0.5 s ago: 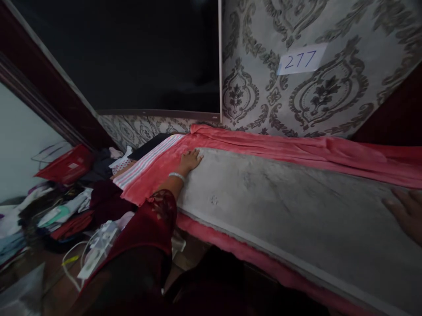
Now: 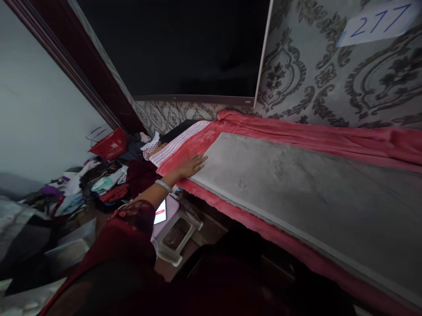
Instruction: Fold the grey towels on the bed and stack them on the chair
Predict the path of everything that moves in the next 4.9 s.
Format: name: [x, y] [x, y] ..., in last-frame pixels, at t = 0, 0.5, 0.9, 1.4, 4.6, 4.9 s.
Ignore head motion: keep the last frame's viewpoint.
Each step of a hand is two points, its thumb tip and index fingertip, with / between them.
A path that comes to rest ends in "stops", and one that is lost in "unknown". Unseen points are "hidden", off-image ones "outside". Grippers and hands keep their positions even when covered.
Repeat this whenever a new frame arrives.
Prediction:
grey towel: [297, 189] [310, 193] [310, 198] [302, 196] [347, 188] [347, 188]
left hand: [202, 166]/[206, 158] [194, 165]/[193, 165] [197, 165]/[193, 168] [196, 164]/[192, 168] [271, 127]/[267, 120] [331, 168]/[338, 152]

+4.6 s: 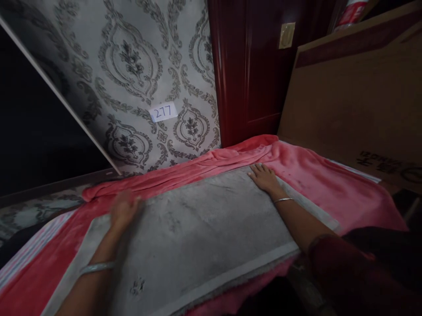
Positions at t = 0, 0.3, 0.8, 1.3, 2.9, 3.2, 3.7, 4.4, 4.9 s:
left hand: [149, 193]/[145, 187] [205, 199]/[203, 185] [206, 201]/[205, 188] [206, 203]/[210, 193] [214, 192]/[203, 185] [145, 221]/[135, 215] [158, 213]/[155, 203] [130, 224]/[127, 215] [195, 203]/[192, 192]
right hand: [249, 173]/[250, 166] [248, 172]/[250, 166] [242, 177]/[240, 169] [243, 223]/[232, 204] [246, 180]/[241, 173] [246, 181]/[242, 174] unknown

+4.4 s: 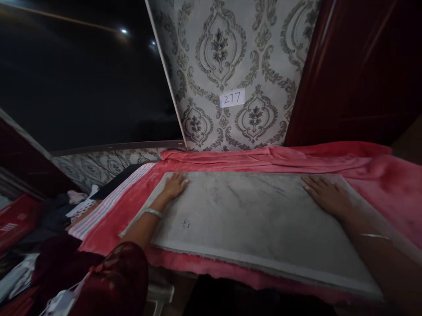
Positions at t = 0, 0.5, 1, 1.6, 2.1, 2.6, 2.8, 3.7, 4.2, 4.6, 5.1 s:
grey towel: [243, 211] [243, 211] [243, 211] [243, 211] [231, 205] [233, 206] [234, 204] [239, 209] stops
left hand: [187, 182]/[185, 175] [240, 187]/[238, 176] [240, 185]/[240, 175] [240, 185]/[241, 178] [282, 234]/[291, 227] [315, 271]/[312, 260] [314, 264]/[312, 260] [277, 197]/[277, 181] [272, 200]/[272, 185] [272, 200]/[271, 184] [275, 210]/[280, 194]
right hand: [307, 188]/[304, 179] [264, 180]/[265, 172] [340, 205]/[347, 194] [395, 243]/[394, 227] outside outside outside [364, 205]/[365, 189] [302, 179]/[307, 170] [318, 184]/[326, 177] [346, 204]/[351, 195]

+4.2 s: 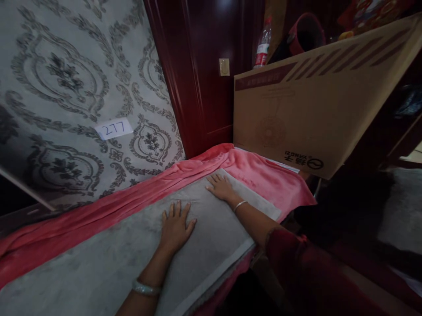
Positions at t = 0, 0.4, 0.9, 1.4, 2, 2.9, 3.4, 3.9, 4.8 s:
grey towel: [155, 250] [155, 250] [155, 250] [155, 250] [155, 250] [155, 250] outside outside [138, 289]
left hand: [192, 219]/[188, 204] [192, 219]/[187, 204] [197, 228]/[196, 210] [190, 302]/[202, 276] [158, 279]/[157, 252] outside outside outside outside/[50, 309]
right hand: [205, 187]/[206, 178] [215, 185]/[218, 177] [231, 192]/[231, 183] [202, 219]/[197, 207] [203, 220]/[199, 208] [207, 223]/[203, 210] unknown

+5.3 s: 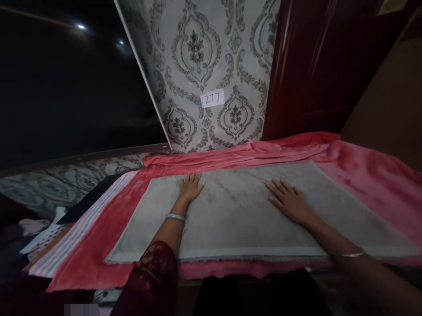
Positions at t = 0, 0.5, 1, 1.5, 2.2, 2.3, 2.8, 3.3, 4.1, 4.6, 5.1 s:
left hand: [203, 183]/[200, 175] [203, 183]/[199, 175] [207, 188]/[211, 180] [207, 187]/[210, 178] [206, 186]/[209, 178] [206, 186]/[209, 178] [205, 185]/[208, 177] [247, 177]/[249, 167] [266, 174]/[270, 169] [272, 179]/[274, 172] [232, 184]/[227, 175]
right hand: [270, 197]/[265, 186] [221, 185]/[220, 175] [219, 197]/[215, 185] [239, 202]/[229, 189] [246, 200]/[240, 186] [241, 227]/[230, 208] [283, 171]/[282, 163] [294, 168]/[292, 159] [280, 237]/[264, 210] [286, 181]/[285, 171] [284, 187]/[283, 176]

